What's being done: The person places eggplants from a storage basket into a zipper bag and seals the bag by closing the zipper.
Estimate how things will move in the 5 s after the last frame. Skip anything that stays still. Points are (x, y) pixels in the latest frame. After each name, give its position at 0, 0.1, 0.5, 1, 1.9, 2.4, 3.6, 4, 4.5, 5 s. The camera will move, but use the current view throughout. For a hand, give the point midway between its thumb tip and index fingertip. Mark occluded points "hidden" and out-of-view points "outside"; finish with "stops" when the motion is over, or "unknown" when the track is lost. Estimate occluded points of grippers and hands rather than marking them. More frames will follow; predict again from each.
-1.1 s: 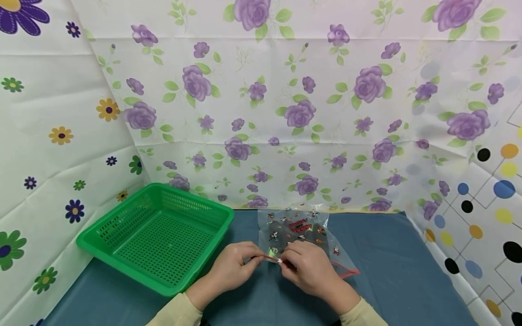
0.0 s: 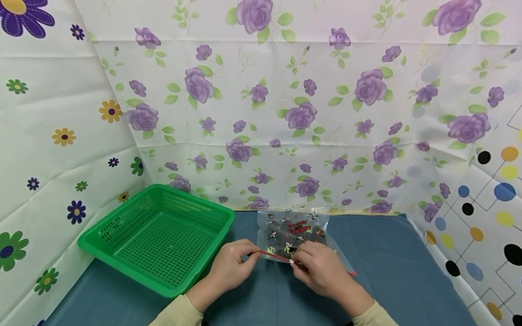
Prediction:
left hand: (259, 251) (259, 251) (258, 249) (257, 249) (255, 248) (254, 247) (253, 246) stops
right hand: (289, 262) (290, 262) (296, 262) (304, 262) (316, 262) (318, 263) (331, 263) (333, 263) (338, 262) (340, 262)

